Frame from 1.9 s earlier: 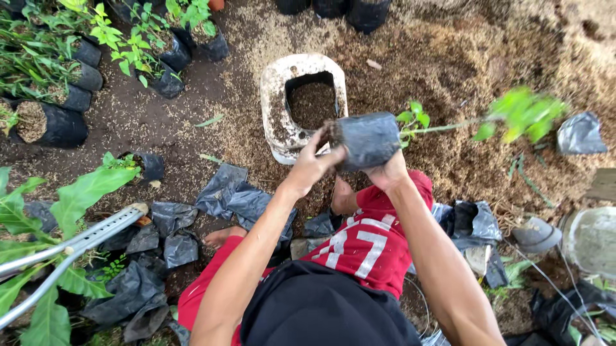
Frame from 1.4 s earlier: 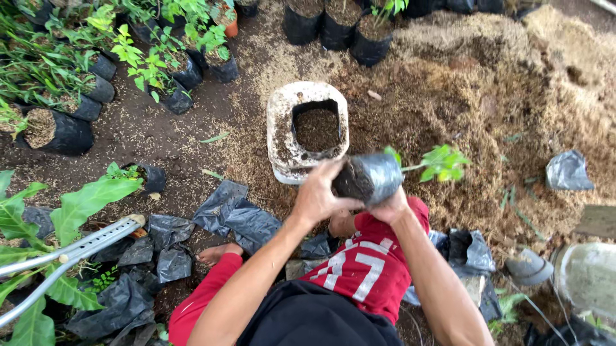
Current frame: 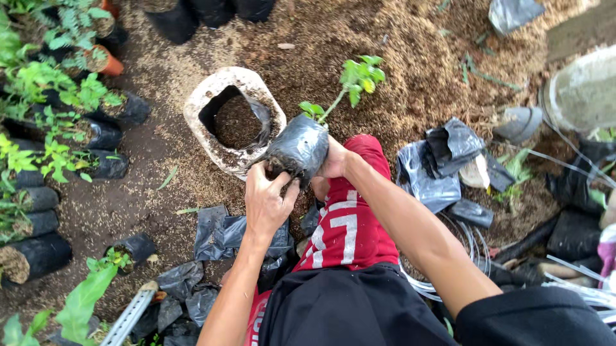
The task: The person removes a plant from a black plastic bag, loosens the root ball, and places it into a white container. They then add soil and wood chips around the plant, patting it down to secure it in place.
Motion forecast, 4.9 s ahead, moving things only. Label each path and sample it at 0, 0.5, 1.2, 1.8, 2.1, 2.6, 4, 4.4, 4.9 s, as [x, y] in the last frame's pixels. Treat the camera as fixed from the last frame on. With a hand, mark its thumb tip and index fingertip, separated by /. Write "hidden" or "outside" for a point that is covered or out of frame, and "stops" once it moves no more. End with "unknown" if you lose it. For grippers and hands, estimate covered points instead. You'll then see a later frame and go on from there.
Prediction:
leafy seedling with root ball: [310, 135] [309, 134] [311, 130] [311, 127] [314, 120] [309, 121] [303, 128] [289, 128] [284, 115]
small black plastic nursery bag: [297, 150] [294, 149] [232, 157] [307, 217] stops
left hand: [297, 184]/[289, 176] [293, 173]/[283, 173] [183, 186]/[184, 177] [284, 226]/[281, 226] outside/[348, 344] [216, 306]/[225, 275] [309, 214]/[302, 197] [254, 131]/[243, 129] [262, 115]/[270, 107]
right hand: [307, 125]/[289, 138] [301, 126]/[286, 141] [319, 112]/[294, 114] [325, 112]/[300, 110] [324, 106]/[304, 103] [319, 107]/[301, 105] [317, 111]/[294, 111] [309, 103]/[287, 106] [317, 81]/[296, 79]

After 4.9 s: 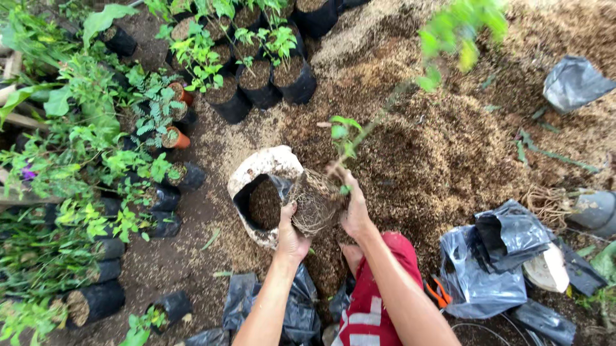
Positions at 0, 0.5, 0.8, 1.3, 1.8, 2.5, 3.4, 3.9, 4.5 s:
leafy seedling with root ball: [316, 200] [325, 169] [300, 145] [314, 142] [332, 134] [343, 142] [352, 138] stops
left hand: [293, 201]/[305, 189] [321, 189]/[286, 150] [282, 152]/[306, 143] [319, 167]/[285, 128] [328, 154]/[306, 120] [334, 152]/[323, 125] [349, 156]/[328, 128] [335, 154]/[329, 129] [340, 153]/[330, 127]
right hand: [349, 171]/[331, 164] [334, 171]/[336, 159] [298, 160]/[318, 133] [313, 143]/[340, 116] [336, 133]/[360, 116] [351, 143]/[361, 125] [358, 141]/[367, 134] stops

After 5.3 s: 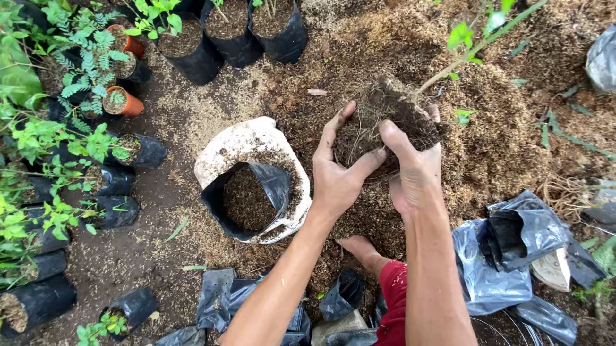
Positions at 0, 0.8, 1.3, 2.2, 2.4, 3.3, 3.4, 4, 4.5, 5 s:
left hand: [383, 153]/[353, 103] [367, 149]/[336, 99] [381, 156]/[351, 100] [369, 144]/[348, 94] [376, 146]/[344, 96] [371, 138]/[351, 92] [370, 144]/[349, 96] [349, 121]/[337, 99] [378, 136]/[346, 85] [387, 155]/[352, 82]
right hand: [387, 131]/[405, 102] [382, 135]/[392, 112] [387, 133]/[396, 109] [381, 137]/[394, 114] [378, 132]/[412, 91] [387, 139]/[413, 93] [381, 137]/[413, 91] [363, 144]/[411, 88] [385, 138]/[384, 121] [391, 129]/[405, 111]

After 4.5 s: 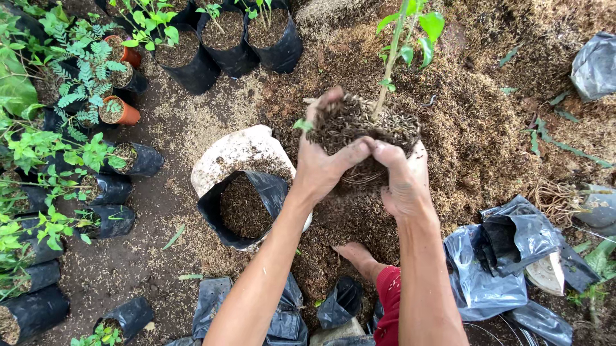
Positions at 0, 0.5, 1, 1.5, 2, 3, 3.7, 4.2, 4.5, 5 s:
leafy seedling with root ball: [366, 130] [368, 135] [361, 134] [356, 137] [355, 142] [361, 134] [362, 137] [364, 139] [369, 132] [373, 134]
left hand: [370, 146]/[339, 97] [379, 164]/[344, 94] [376, 152]/[348, 98] [381, 163]/[345, 114] [381, 170]/[339, 114] [381, 175]/[348, 110] [379, 178]/[339, 86] [378, 167]/[324, 86] [382, 157]/[324, 109] [386, 168]/[325, 107]
right hand: [377, 148]/[376, 131] [383, 139]/[397, 121] [385, 130]/[395, 110] [394, 126]/[386, 108] [394, 123]/[382, 122] [420, 119]/[390, 99] [396, 134]/[389, 123] [372, 137]/[359, 137] [395, 125]/[381, 120] [388, 127]/[376, 125]

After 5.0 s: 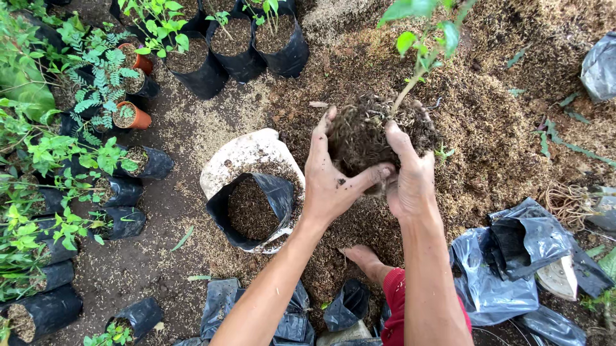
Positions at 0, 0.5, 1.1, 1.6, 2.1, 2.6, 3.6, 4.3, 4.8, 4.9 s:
leafy seedling with root ball: [378, 136] [380, 133] [385, 134] [375, 144] [374, 151] [379, 150] [370, 145] [343, 141] [208, 148] [161, 164]
left hand: [390, 170]/[330, 110] [388, 172]/[342, 120] [392, 178]/[355, 126] [396, 184]/[352, 117] [393, 197]/[368, 104] [405, 190]/[374, 104] [389, 188]/[358, 106] [355, 171]/[322, 108] [210, 187]/[166, 101] [162, 201]/[103, 108]
right hand: [393, 130]/[381, 127] [390, 137]/[386, 131] [391, 138]/[398, 119] [413, 125]/[414, 115] [422, 118]/[402, 106] [402, 128]/[398, 116] [403, 121]/[368, 120] [378, 138]/[362, 135] [317, 153]/[325, 138] [292, 175]/[309, 149]

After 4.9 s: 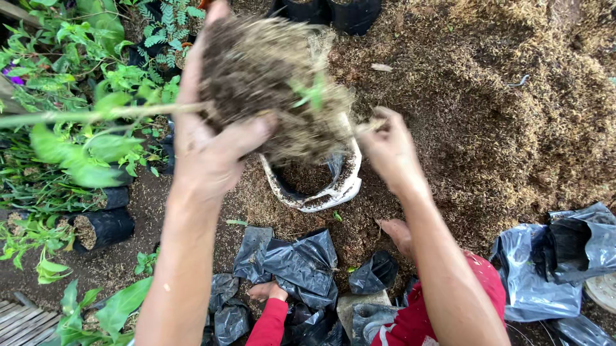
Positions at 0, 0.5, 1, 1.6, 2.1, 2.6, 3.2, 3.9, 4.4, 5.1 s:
leafy seedling with root ball: [269, 86] [227, 140] [227, 161] [218, 181] [212, 183] [210, 187] [208, 183] [203, 183] [239, 167] [308, 168]
left hand: [270, 124]/[220, 18] [230, 162]/[202, 104] [229, 170]/[202, 129] [230, 201]/[204, 161] [221, 204]/[198, 162] [220, 206]/[194, 168] [210, 204]/[188, 163] [207, 203]/[183, 157] [241, 182]/[213, 144] [320, 188]/[306, 148]
right hand: [360, 133]/[378, 110] [316, 168]/[338, 129] [307, 162]/[305, 140] [316, 185]/[308, 143] [321, 182]/[309, 144] [325, 171]/[314, 150] [316, 163]/[316, 154] [384, 150]/[395, 132] [343, 156]/[367, 120] [334, 155]/[337, 134]

